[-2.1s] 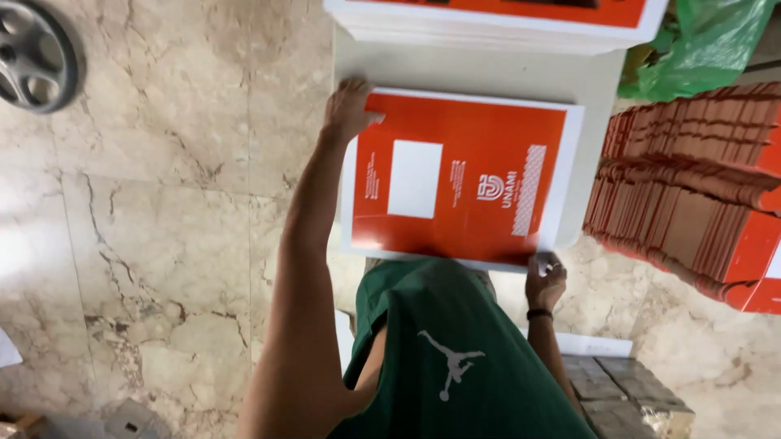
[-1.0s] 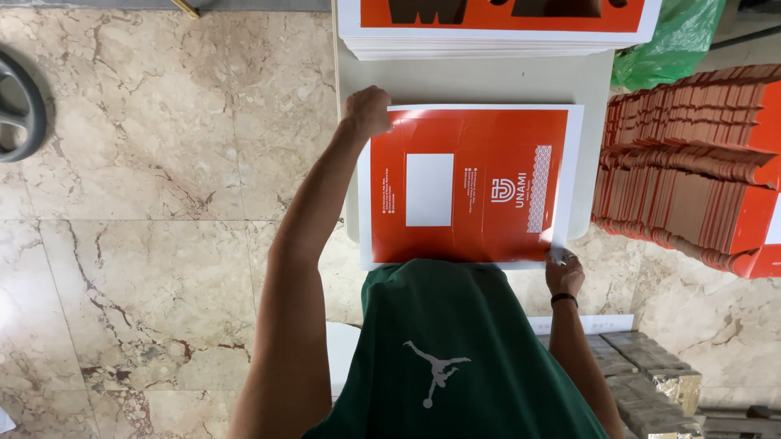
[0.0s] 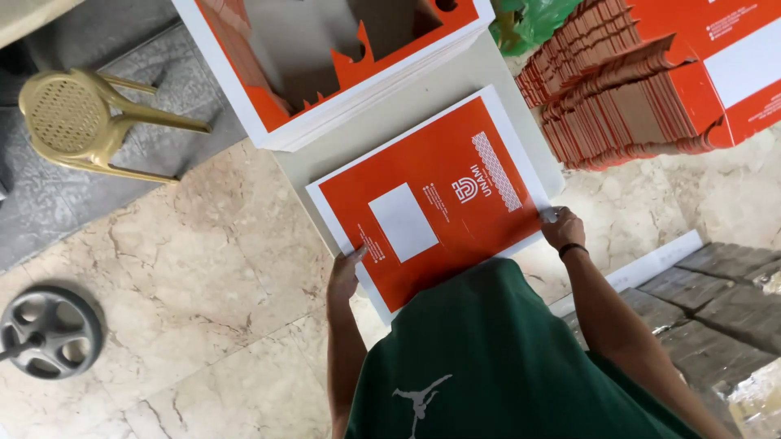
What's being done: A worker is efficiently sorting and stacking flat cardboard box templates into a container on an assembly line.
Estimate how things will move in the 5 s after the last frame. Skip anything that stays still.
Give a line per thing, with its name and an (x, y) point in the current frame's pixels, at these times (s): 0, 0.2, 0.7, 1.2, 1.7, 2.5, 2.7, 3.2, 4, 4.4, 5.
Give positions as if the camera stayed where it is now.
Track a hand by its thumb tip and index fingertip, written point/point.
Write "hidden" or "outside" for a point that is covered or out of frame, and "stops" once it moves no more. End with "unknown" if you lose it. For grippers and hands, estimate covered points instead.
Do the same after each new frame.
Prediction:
left hand: (360, 237)/(355, 240) (364, 250)/(364, 258) (340, 229)/(333, 226) (336, 178)/(314, 154) (326, 189)/(320, 182) (325, 186)/(319, 173) (327, 185)/(320, 173) (328, 181)/(321, 165) (388, 282)/(364, 269) (394, 302)/(364, 288) (387, 313)/(363, 305)
right hand: (540, 215)/(552, 211) (540, 215)/(551, 211) (536, 215)/(545, 209) (541, 217)/(550, 209) (543, 212)/(552, 201) (545, 211)/(555, 202) (545, 211)/(555, 203) (545, 213)/(553, 204) (536, 209)/(547, 203) (539, 207)/(547, 198) (554, 228)/(554, 220)

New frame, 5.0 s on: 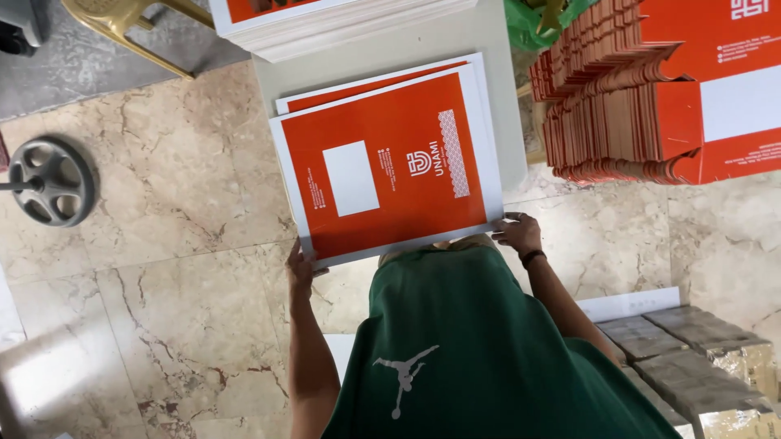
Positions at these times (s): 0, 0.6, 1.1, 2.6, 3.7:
orange die-cut box blanks: (384, 168) (389, 165) (382, 163) (378, 160) (408, 173)
white-edged orange cardboard border frames: (384, 168) (389, 165) (382, 163) (378, 160) (408, 173)
left hand: (315, 248)/(297, 235) (318, 253)/(307, 247) (459, 190)/(420, 149) (416, 168)/(436, 127) (404, 223)/(435, 197)
right hand: (497, 221)/(504, 215) (471, 201)/(484, 204) (468, 208)/(477, 218) (450, 88)/(454, 95) (452, 220)/(447, 225)

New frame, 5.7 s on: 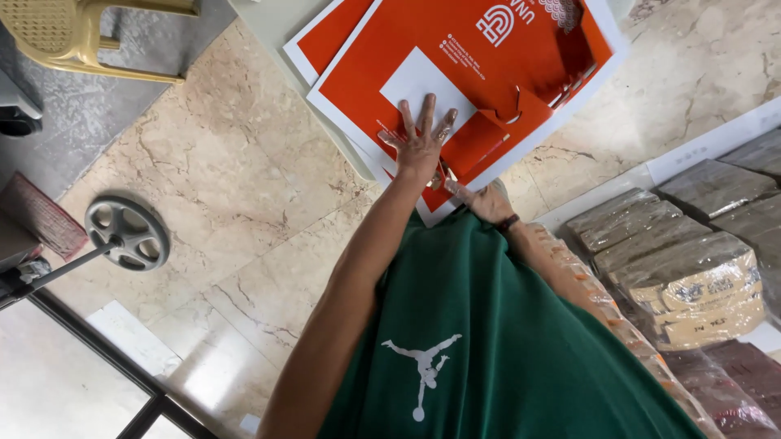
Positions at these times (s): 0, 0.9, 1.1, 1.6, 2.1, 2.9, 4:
orange die-cut box blanks: (466, 67) (475, 54) (471, 52) (493, 83) (416, 70) (445, 104) (438, 74)
white-edged orange cardboard border frames: (466, 67) (475, 54) (471, 52) (493, 83) (416, 70) (445, 104) (438, 74)
left hand: (420, 158)/(454, 106) (416, 74)/(391, 30) (408, 37)/(376, 10) (426, 79)/(418, 71) (414, 177)/(414, 167) (384, 218)/(358, 218) (559, 69)/(545, 3)
right hand: (443, 181)/(462, 166) (465, 182)/(462, 196) (485, 147)/(480, 157) (540, 158)/(546, 164) (562, 31)/(585, 13) (590, 70)/(595, 83) (562, 33)/(578, 51)

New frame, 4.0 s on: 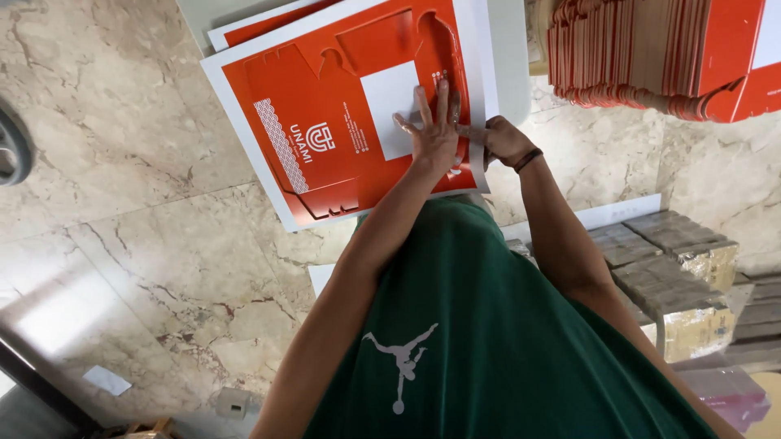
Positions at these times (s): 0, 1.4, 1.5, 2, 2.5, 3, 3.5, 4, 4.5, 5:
orange die-cut box blanks: (354, 116) (354, 116) (353, 116) (358, 118) (356, 117) (361, 118) (361, 120) (357, 106) (362, 98) (369, 114)
white-edged orange cardboard border frames: (354, 116) (353, 117) (352, 116) (356, 119) (355, 117) (359, 118) (360, 121) (356, 106) (361, 99) (367, 112)
left hand: (455, 148)/(456, 91) (385, 173)/(401, 122) (378, 178)/(393, 125) (375, 176)/(392, 116) (369, 163)/(396, 118) (365, 164)/(380, 109) (365, 163)/(380, 108) (353, 145)/(348, 106) (292, 168)/(263, 162) (283, 169)/(251, 166)
right hand: (458, 125)/(468, 142) (430, 170)/(429, 180) (403, 178)/(406, 182) (391, 179)/(396, 174) (392, 180)/(392, 175) (391, 176)/(394, 170) (388, 182)/(386, 187) (397, 188)/(397, 205) (459, 84)/(485, 64) (463, 79)/(487, 60)

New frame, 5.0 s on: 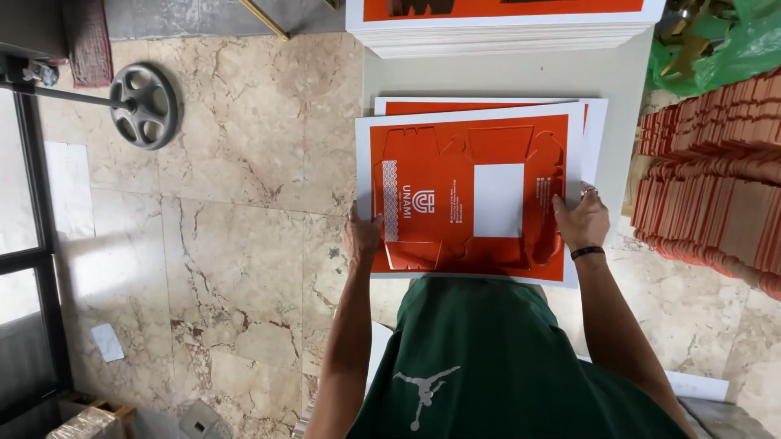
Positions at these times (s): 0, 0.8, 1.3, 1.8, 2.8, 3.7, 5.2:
orange die-cut box blanks: (466, 198) (471, 199) (478, 198) (477, 212) (458, 178) (458, 178) (463, 216)
white-edged orange cardboard border frames: (466, 195) (471, 192) (478, 191) (477, 204) outside outside hidden
left hand: (381, 214)/(356, 203) (378, 215)/(353, 201) (398, 223)/(373, 204) (389, 229)/(365, 210) outside (398, 59)/(400, 38) (387, 214)/(382, 190)
right hand: (556, 198)/(581, 190) (568, 196)/(592, 181) (573, 196)/(600, 188) (582, 205)/(606, 188) outside (575, 46)/(579, 9) (541, 229)/(562, 218)

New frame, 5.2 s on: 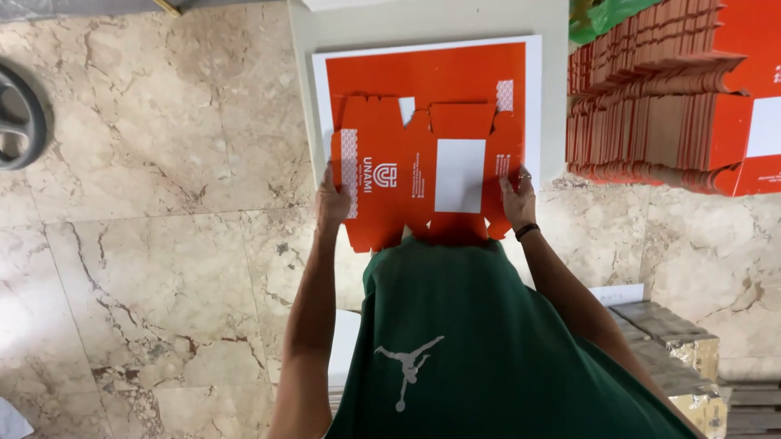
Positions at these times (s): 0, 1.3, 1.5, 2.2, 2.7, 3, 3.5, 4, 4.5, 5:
orange die-cut box blanks: (427, 173) outside outside outside (746, 94) stops
orange printed cardboard sheets: (427, 110) (427, 110) (427, 110) (427, 110) (474, 114) (453, 116) (424, 126) (425, 122) (421, 113) (415, 112)
left hand: (346, 188)/(335, 164) outside outside (721, 9)/(703, 0) (503, 88)/(503, 72) (366, 89)/(345, 65) (346, 81)/(336, 61) (343, 80)/(330, 66) (333, 68)/(331, 59) (337, 74)/(329, 60)
right hand: (501, 174)/(517, 161) outside outside/(768, 201) outside unknown

